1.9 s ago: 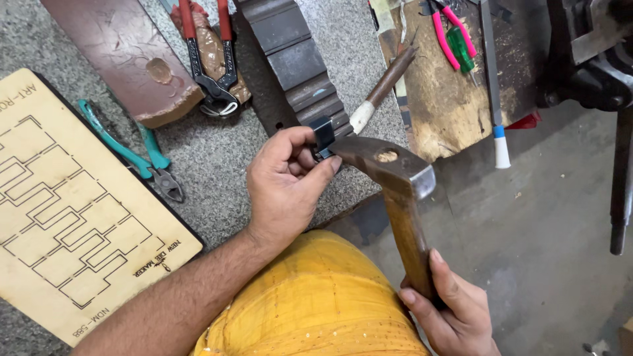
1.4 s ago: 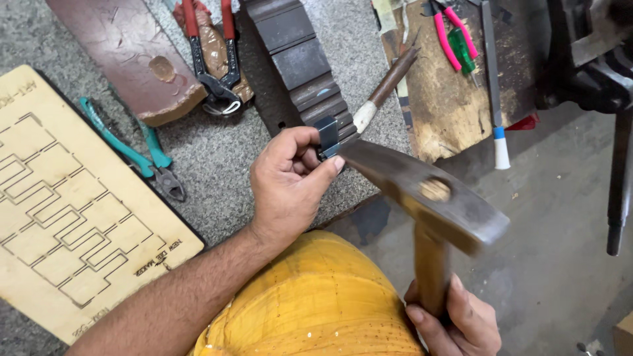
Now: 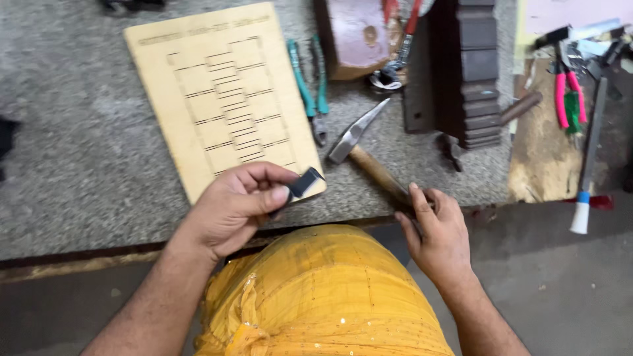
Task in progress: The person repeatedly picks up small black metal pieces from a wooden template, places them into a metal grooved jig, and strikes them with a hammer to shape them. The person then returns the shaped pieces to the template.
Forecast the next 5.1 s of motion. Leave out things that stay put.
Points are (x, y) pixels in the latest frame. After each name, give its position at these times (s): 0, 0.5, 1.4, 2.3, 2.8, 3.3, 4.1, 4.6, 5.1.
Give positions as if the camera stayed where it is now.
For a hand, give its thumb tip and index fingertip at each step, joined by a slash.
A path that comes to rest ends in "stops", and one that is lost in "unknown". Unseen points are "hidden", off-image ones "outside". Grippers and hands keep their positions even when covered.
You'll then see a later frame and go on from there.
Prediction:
wooden-handled hammer: (374, 168) (378, 171) (378, 171) (378, 171) (378, 171) (372, 171) (529, 236) (527, 223) (506, 221)
small bent black metal strip: (304, 182) (263, 179) (254, 168) (252, 170) (259, 169) (346, 156) (475, 140) (471, 138) (469, 137)
wooden template board: (226, 109) (226, 109) (236, 110) (240, 114) (230, 115) stops
left hand: (283, 194)/(293, 179) (247, 195)/(240, 179) (230, 173)/(235, 169) (222, 176)/(226, 176) (239, 182)/(227, 146) (343, 174)/(343, 148) (478, 155)/(470, 127) (471, 151)/(474, 120) (471, 152)/(476, 120)
right hand: (397, 213)/(406, 184) (281, 177)/(286, 172) (277, 167)/(277, 161) (272, 170)/(273, 162) (277, 183)/(275, 172) (398, 212)/(420, 195) (501, 294)/(509, 275) (502, 290)/(558, 261) (496, 286)/(530, 256)

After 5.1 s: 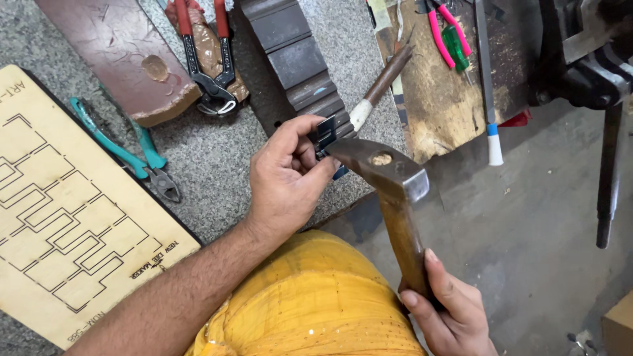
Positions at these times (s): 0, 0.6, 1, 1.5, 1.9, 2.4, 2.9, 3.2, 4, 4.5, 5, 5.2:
wooden-handled hammer: (400, 220) (433, 241) (404, 218) (416, 225) (333, 236) (257, 217) (233, 225) stops
small bent black metal strip: (327, 143) (334, 144) (330, 142) (330, 145) (150, 199) (62, 262) (71, 282) (68, 280) (66, 282) (66, 282) (55, 285) (51, 288)
wooden template board: (57, 208) (57, 208) (57, 208) (57, 208) (57, 208) (57, 208) (57, 208) (57, 208) (43, 207) stops
left hand: (337, 159)/(327, 123) (337, 160)/(328, 124) (338, 159)/(328, 126) (339, 162)/(326, 126) (151, 198)/(116, 164) (34, 276)/(15, 267) (42, 294)/(40, 290) (37, 300)/(35, 296) (34, 308)/(39, 298) (33, 309)/(36, 300) (33, 306)/(36, 300) (23, 311)/(20, 297)
right hand: (407, 296)/(430, 255) (418, 303)/(429, 268) (408, 296)/(434, 253) (416, 303)/(449, 263) (370, 283)/(373, 252) (303, 257)/(294, 229) (138, 293)/(125, 277) (114, 278)/(98, 258) (107, 277)/(82, 258) (108, 277)/(87, 264) (96, 283)/(67, 277) (101, 280)/(73, 277)

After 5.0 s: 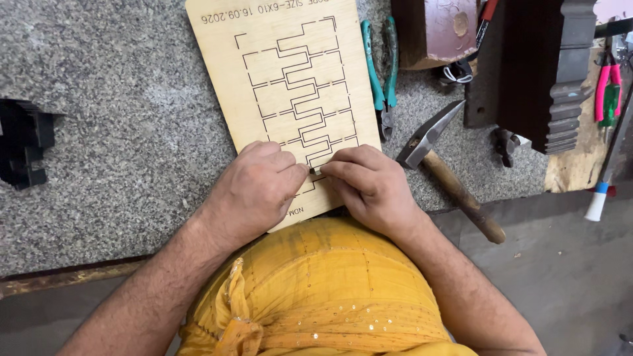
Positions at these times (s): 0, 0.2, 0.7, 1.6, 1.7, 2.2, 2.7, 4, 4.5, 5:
wooden-handled hammer: (445, 177) (445, 177) (445, 177) (465, 180) (453, 180) (453, 209) (603, 153) (520, 198) (426, 175) (434, 176)
small bent black metal strip: (315, 171) (311, 172) (311, 173) (460, 145) (488, 129) (559, 81) (551, 76) (541, 88) (294, 160) (283, 195)
left hand: (299, 181)/(303, 177) (294, 182)/(298, 169) (287, 184)/(291, 179) (446, 165)/(452, 154) (474, 147)/(476, 135) (541, 78)/(528, 84) (535, 78)/(527, 79) (519, 100)/(517, 84) (303, 172)/(290, 162) (271, 171)/(289, 158)
right hand: (335, 182)/(326, 168) (337, 182)/(326, 170) (338, 181)/(327, 170) (461, 205)/(489, 182) (463, 208)/(488, 187) (478, 256)/(477, 229) (587, 188)/outside (518, 242)/(555, 202) (438, 215)/(450, 186) (369, 226)/(370, 213)

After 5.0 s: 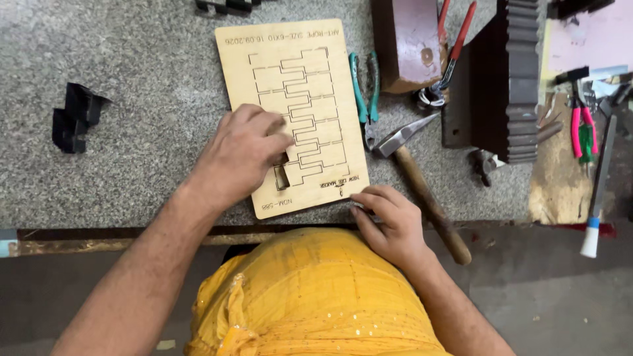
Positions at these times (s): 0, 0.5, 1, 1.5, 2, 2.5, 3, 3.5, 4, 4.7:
wooden-handled hammer: (415, 179) (415, 179) (415, 179) (415, 179) (415, 179) (415, 179) (415, 179) (415, 179) (420, 182) (538, 220)
small bent black metal strip: (281, 172) (310, 161) (312, 163) (302, 162) (298, 162) (299, 161) (302, 162) (316, 172) (387, 159) (509, 116)
left hand: (273, 151)/(288, 140) (286, 168)/(287, 166) (289, 167)/(286, 170) (280, 165)/(285, 156) (277, 167)/(287, 152) (280, 167)/(291, 147) (283, 173)/(285, 147) (325, 197)/(325, 179) (382, 177)/(383, 181) (494, 115)/(485, 121)
right hand: (356, 210)/(356, 196) (344, 189)/(346, 176) (330, 178)/(329, 155) (326, 172)/(318, 161) (323, 172)/(317, 160) (325, 173)/(317, 160) (330, 171)/(324, 159) (342, 183)/(342, 170) (429, 220)/(450, 195) (531, 245)/(550, 215)

